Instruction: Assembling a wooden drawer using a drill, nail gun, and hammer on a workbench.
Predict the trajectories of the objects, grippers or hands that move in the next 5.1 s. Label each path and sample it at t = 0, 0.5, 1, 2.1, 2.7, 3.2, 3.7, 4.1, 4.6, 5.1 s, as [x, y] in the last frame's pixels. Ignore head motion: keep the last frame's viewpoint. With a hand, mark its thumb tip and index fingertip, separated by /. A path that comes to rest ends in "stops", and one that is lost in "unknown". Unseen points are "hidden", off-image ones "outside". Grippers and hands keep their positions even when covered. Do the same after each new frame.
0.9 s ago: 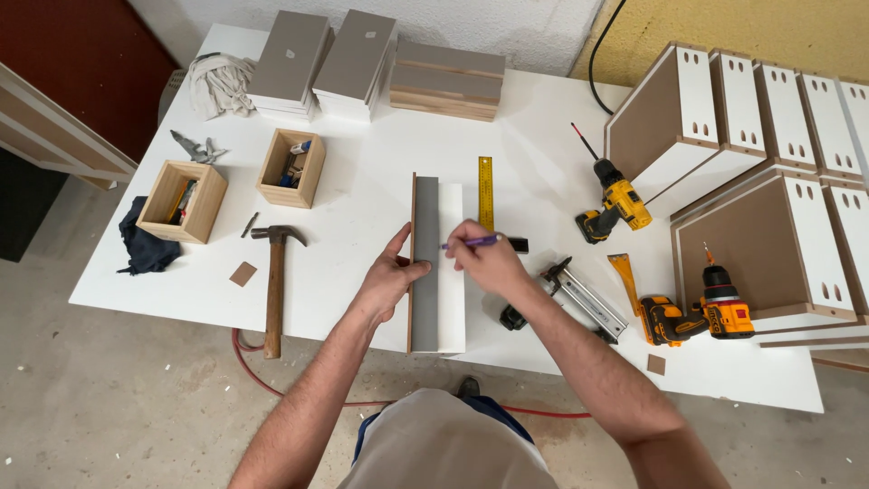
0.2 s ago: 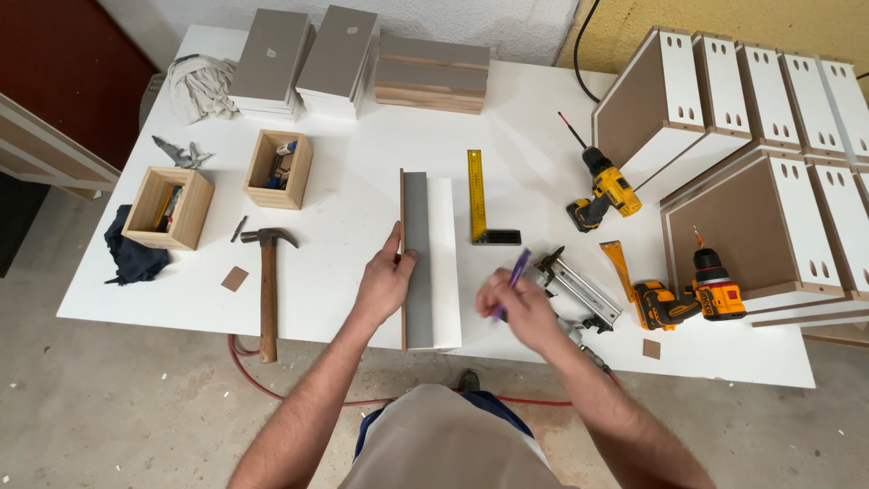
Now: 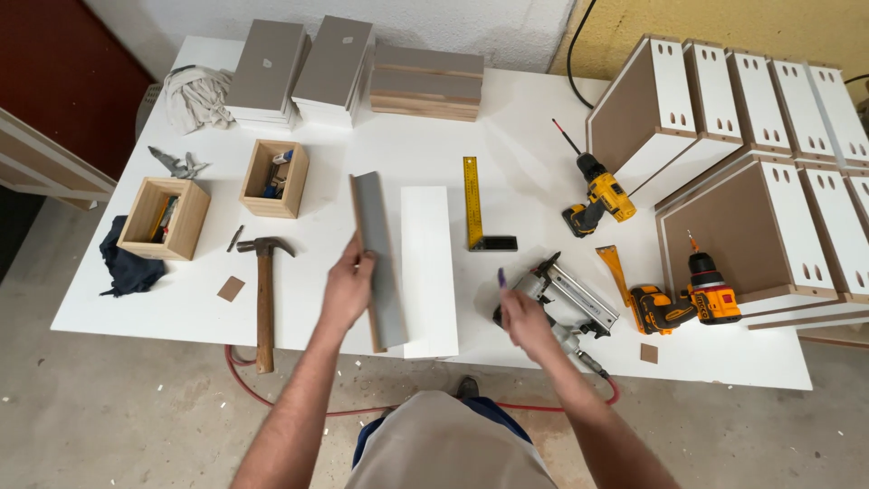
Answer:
white wooden drawer box: [428, 272] [428, 272] [430, 271] outside hidden hidden hidden hidden hidden hidden
grey L-shaped wooden marking guide: [377, 261] [337, 292] [333, 281] [368, 386] hidden hidden hidden hidden hidden hidden
purple pen: [504, 288] [468, 302] [469, 293] hidden hidden hidden hidden hidden hidden hidden
left hand: [370, 254]/[364, 235] [331, 294]/[325, 275] [328, 285]/[309, 266] outside outside outside unknown
right hand: [507, 295]/[500, 318] [462, 308]/[469, 317] [453, 372]/[448, 343] outside outside unknown

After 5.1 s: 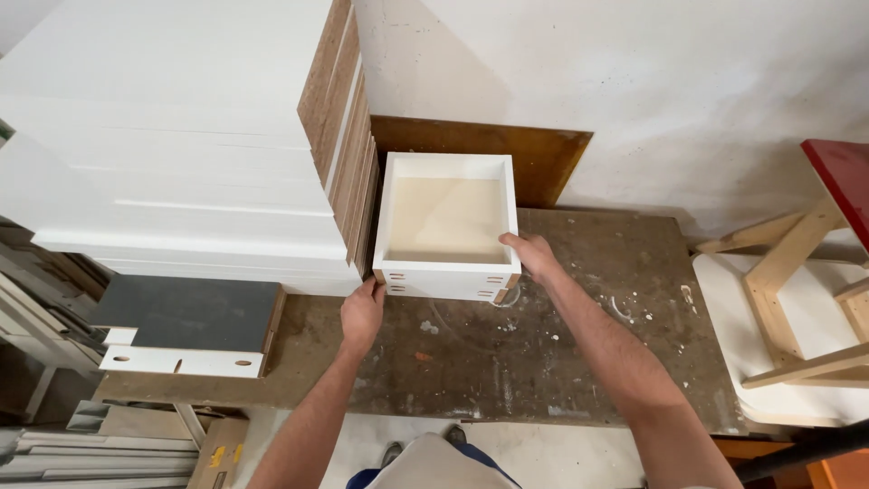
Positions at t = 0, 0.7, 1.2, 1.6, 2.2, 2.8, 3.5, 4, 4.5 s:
left hand: [383, 289]/[374, 279] [381, 287]/[376, 284] [382, 287]/[376, 285] [383, 286]/[377, 287] [382, 287]/[378, 288] [376, 289]/[374, 287] [375, 292]/[373, 288] [383, 313]/[378, 310] outside
right hand: [496, 239]/[505, 247] [533, 253]/[517, 255] [506, 291]/[510, 286] [508, 293]/[509, 289] [504, 292]/[509, 287] [521, 288]/[513, 280] [520, 197]/[505, 191] [528, 316]/[514, 307] outside

